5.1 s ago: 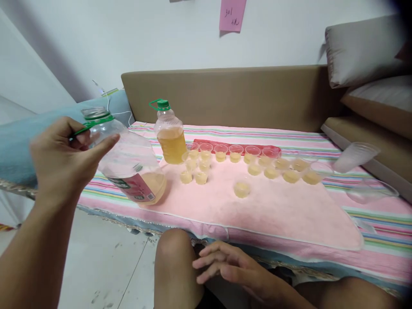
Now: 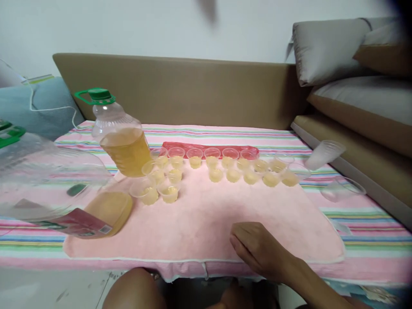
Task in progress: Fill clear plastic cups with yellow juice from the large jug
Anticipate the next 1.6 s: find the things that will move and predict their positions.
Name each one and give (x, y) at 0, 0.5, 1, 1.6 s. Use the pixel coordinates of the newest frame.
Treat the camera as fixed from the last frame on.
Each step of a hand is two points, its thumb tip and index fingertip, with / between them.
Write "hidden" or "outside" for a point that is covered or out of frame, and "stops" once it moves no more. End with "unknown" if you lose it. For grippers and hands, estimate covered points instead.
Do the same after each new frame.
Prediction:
right hand: (236, 233)/(244, 248) (366, 190)/(353, 190) (335, 189)/(382, 192) (331, 186)/(381, 189)

